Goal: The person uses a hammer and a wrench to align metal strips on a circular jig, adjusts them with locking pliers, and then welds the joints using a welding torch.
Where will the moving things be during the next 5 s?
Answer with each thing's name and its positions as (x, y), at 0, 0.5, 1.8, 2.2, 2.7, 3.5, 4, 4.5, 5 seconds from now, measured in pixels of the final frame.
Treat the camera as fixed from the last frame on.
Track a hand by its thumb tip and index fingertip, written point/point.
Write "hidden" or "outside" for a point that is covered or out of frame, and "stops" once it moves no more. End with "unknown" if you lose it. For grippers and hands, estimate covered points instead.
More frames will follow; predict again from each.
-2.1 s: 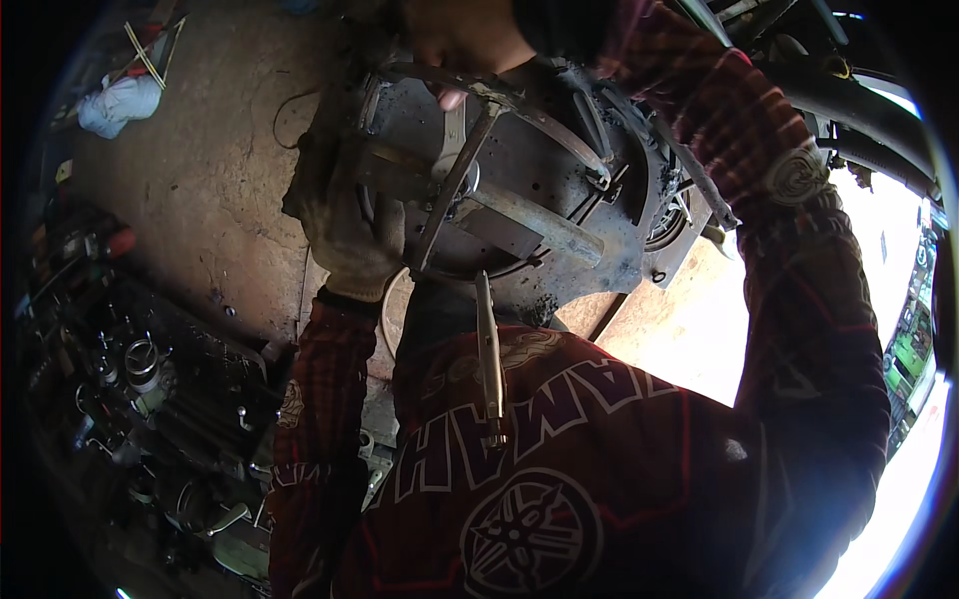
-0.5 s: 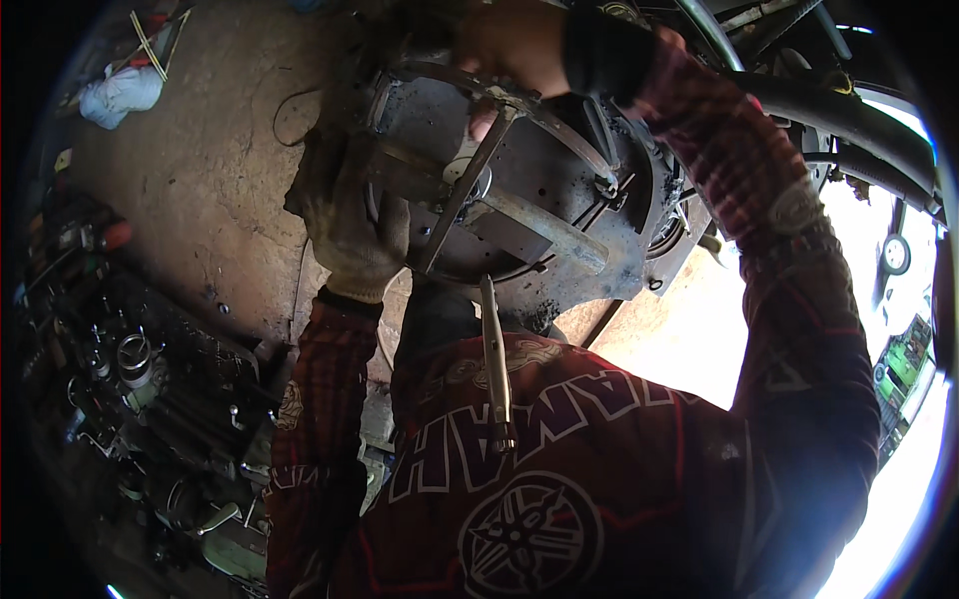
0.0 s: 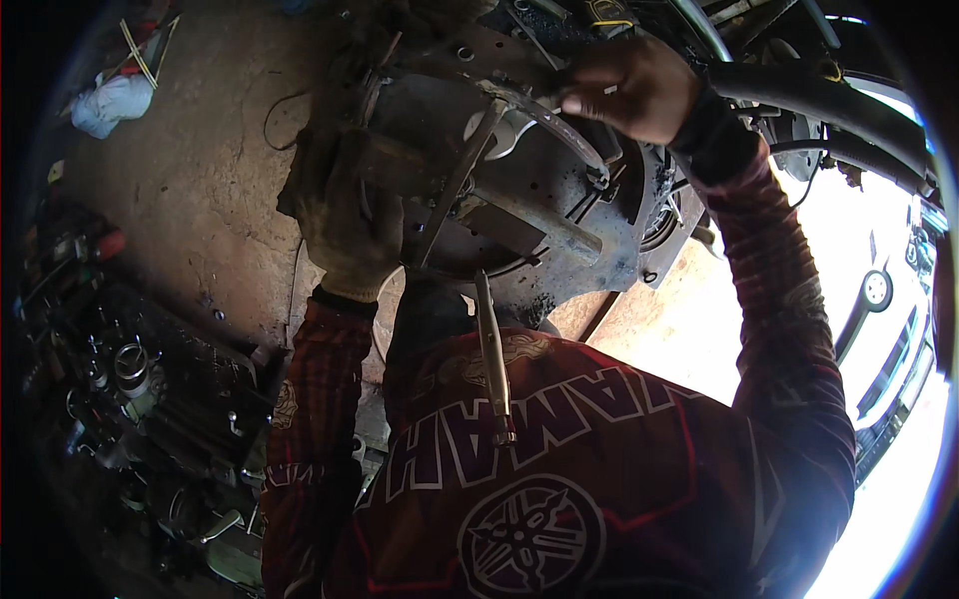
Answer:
silver open-end wrench: (547, 102) (474, 106) (482, 104) (464, 107) (494, 118) (510, 73) (492, 54) stops
left hand: (388, 178)/(365, 132) (379, 190)/(361, 135) (381, 186)/(365, 135) (383, 185)/(363, 134) (385, 183)/(361, 135) (389, 176)/(362, 131) (345, 138)/(322, 112) (335, 96)/(333, 83) (344, 121)/(357, 92)
right hand: (564, 107)/(566, 93) (476, 81)/(466, 64) (493, 80)/(482, 69) (465, 74)/(448, 62) (493, 117)/(494, 89) (526, 77)/(518, 52) (597, 219)/(625, 177) (553, 227)/(576, 194) (631, 295)/(655, 290)

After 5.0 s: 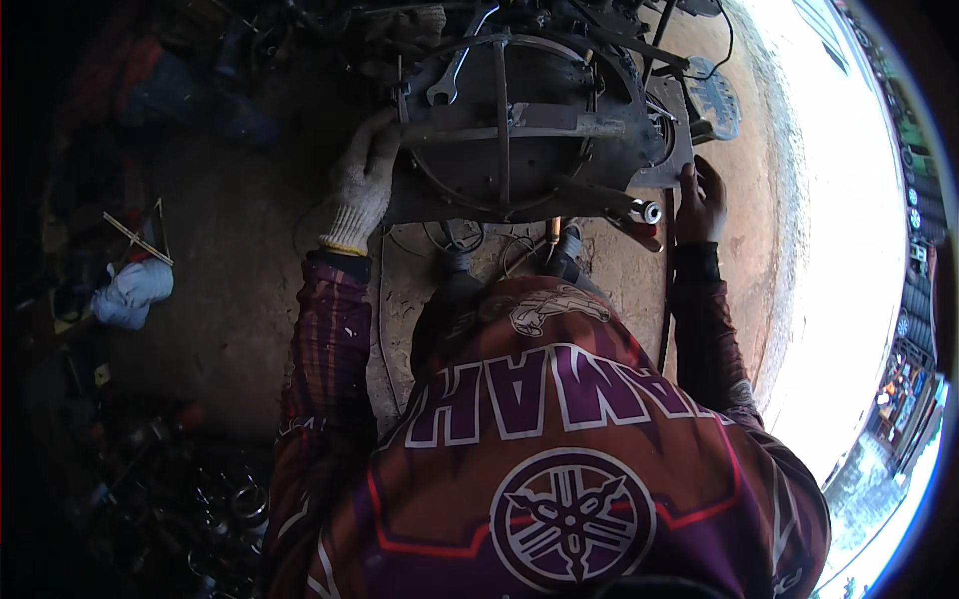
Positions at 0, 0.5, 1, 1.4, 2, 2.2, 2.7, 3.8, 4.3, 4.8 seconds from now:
silver locking pliers: hidden hidden (660, 110) (660, 110) (660, 110) (651, 103) (775, 142) (459, 291) (448, 249) (449, 240)
left hand: (394, 131)/(389, 116) (417, 150)/(409, 114) (403, 141)/(384, 116) (317, 167)/(319, 169) (301, 197)/(298, 200) (303, 201)/(299, 202) (391, 147)/(375, 125) (493, 311)/(508, 274) (447, 296)/(490, 261) (446, 278)/(491, 260)
right hand: (675, 169)/(689, 158) (625, 288)/(632, 284) (614, 254)/(614, 254) (639, 161)/(644, 160) (661, 127)/(661, 121) (662, 117)/(663, 116) (748, 167)/(747, 178) (469, 341)/(514, 291) (451, 283)/(431, 291) (457, 265)/(425, 278)

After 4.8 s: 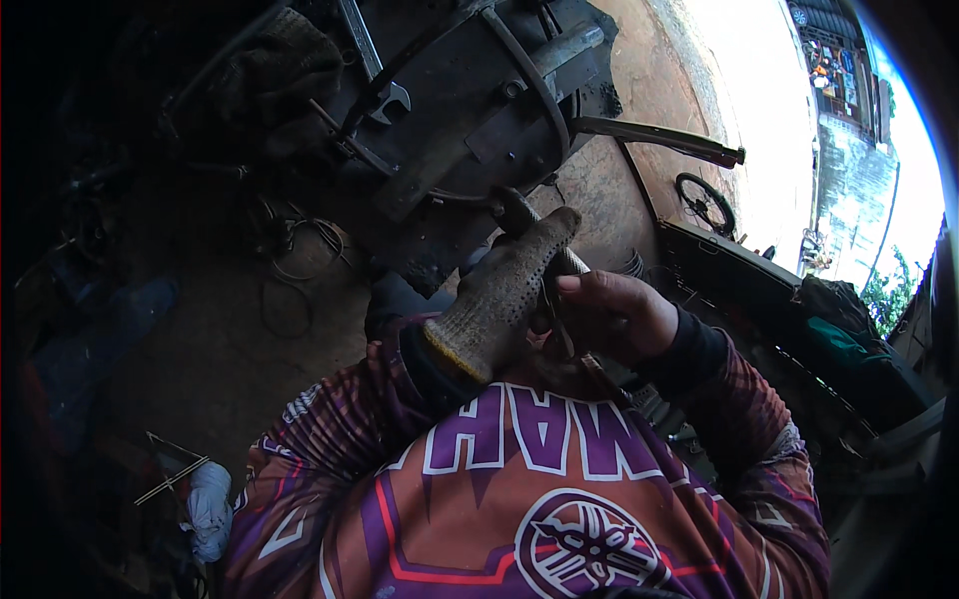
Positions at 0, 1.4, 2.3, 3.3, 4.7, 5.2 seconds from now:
left hand: (553, 284)/(558, 233) (583, 299)/(574, 239) (541, 219)/(563, 228) (571, 272)/(556, 241) (588, 285)/(570, 238) (584, 298)/(578, 241)
right hand: (573, 274)/(538, 300) (565, 327)/(554, 321) (604, 320)/(627, 315) (598, 277)/(550, 290) (575, 315)/(548, 316) (581, 346)/(565, 342)

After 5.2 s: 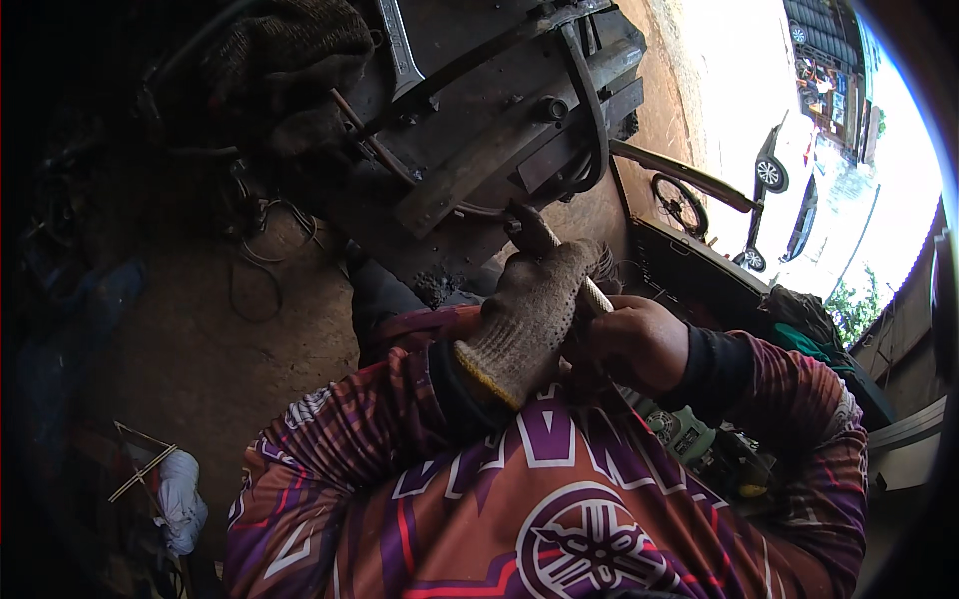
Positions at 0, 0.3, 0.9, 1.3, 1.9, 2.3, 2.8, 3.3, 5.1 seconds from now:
silver locking pliers: (577, 285) (578, 279) (578, 282) (577, 288) (574, 291) (571, 295) (569, 295) (564, 290) (551, 264)
left hand: (594, 322)/(591, 263) (589, 318)/(590, 262) (593, 289)/(589, 278) (592, 313)/(579, 272) (583, 336)/(580, 270) (585, 330)/(580, 272) (585, 341)/(585, 271) (582, 309)/(561, 251) (587, 355)/(586, 300)
right hand: (588, 366)/(574, 363) (586, 352)/(559, 334) (593, 367)/(571, 354) (579, 360)/(569, 361) (574, 365)/(557, 357) (570, 371)/(553, 359) (577, 364)/(579, 322) (585, 357)/(596, 309) (516, 350)/(555, 298)

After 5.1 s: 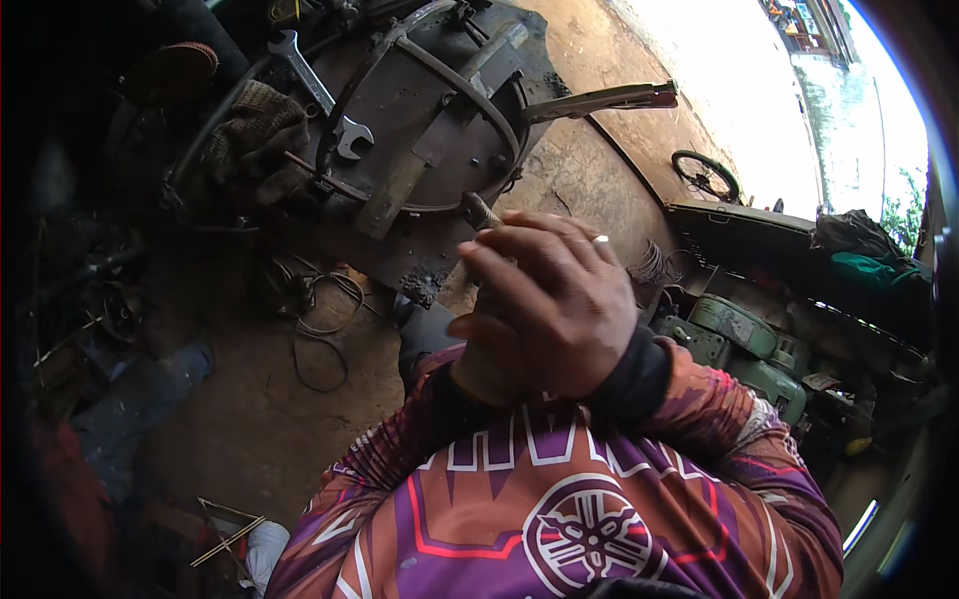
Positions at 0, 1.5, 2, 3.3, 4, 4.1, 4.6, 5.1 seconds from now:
silver locking pliers: (489, 223) (535, 250) (559, 258) (536, 245) (546, 245) (548, 248) (547, 252) (544, 255)
left hand: (572, 307)/(557, 255) (521, 224)/(532, 210) (564, 258)/(561, 213) (533, 237)/(541, 223) (570, 257)/(556, 223) (569, 267)/(551, 231) (558, 243)/(555, 234) (564, 280)/(555, 240)
right hand: (476, 308)/(478, 241) (613, 303)/(628, 286) (627, 285)/(598, 254) (548, 260)/(529, 288) (564, 305)/(556, 309) (568, 313)/(557, 313) (576, 329)/(558, 331) (563, 329)/(542, 329)

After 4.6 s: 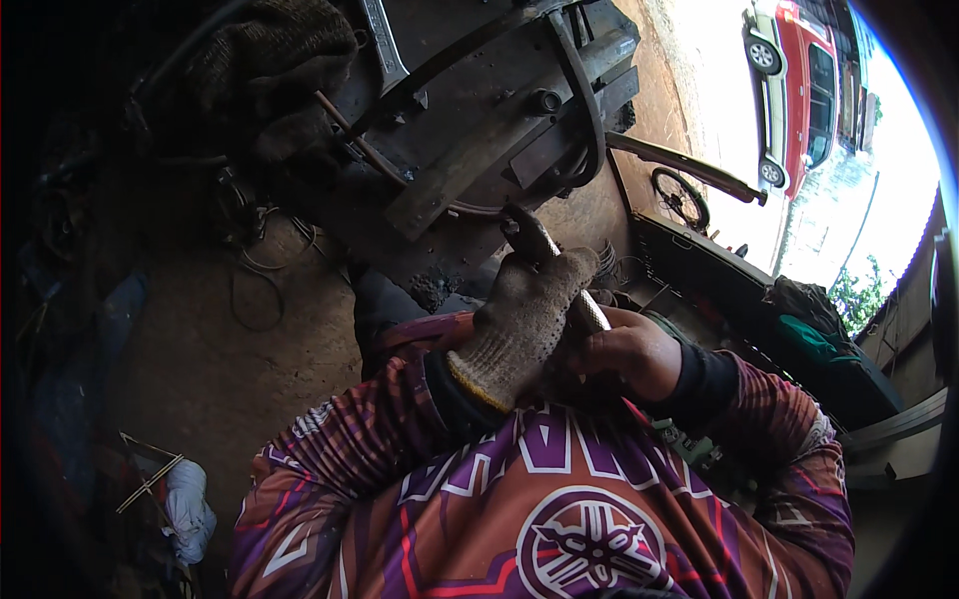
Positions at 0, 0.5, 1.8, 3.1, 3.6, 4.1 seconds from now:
silver locking pliers: (572, 288) (569, 290) (576, 284) (546, 251) (288, 231) outside
left hand: (590, 286)/(576, 263) (581, 319)/(577, 271) (593, 334)/(589, 288) (580, 323)/(570, 274) (282, 216)/(246, 159) outside
right hand: (585, 373)/(568, 371) (574, 371)/(554, 367) (582, 384)/(574, 381) (560, 317)/(559, 294) (547, 295)/(548, 259) (558, 276)/(560, 248)

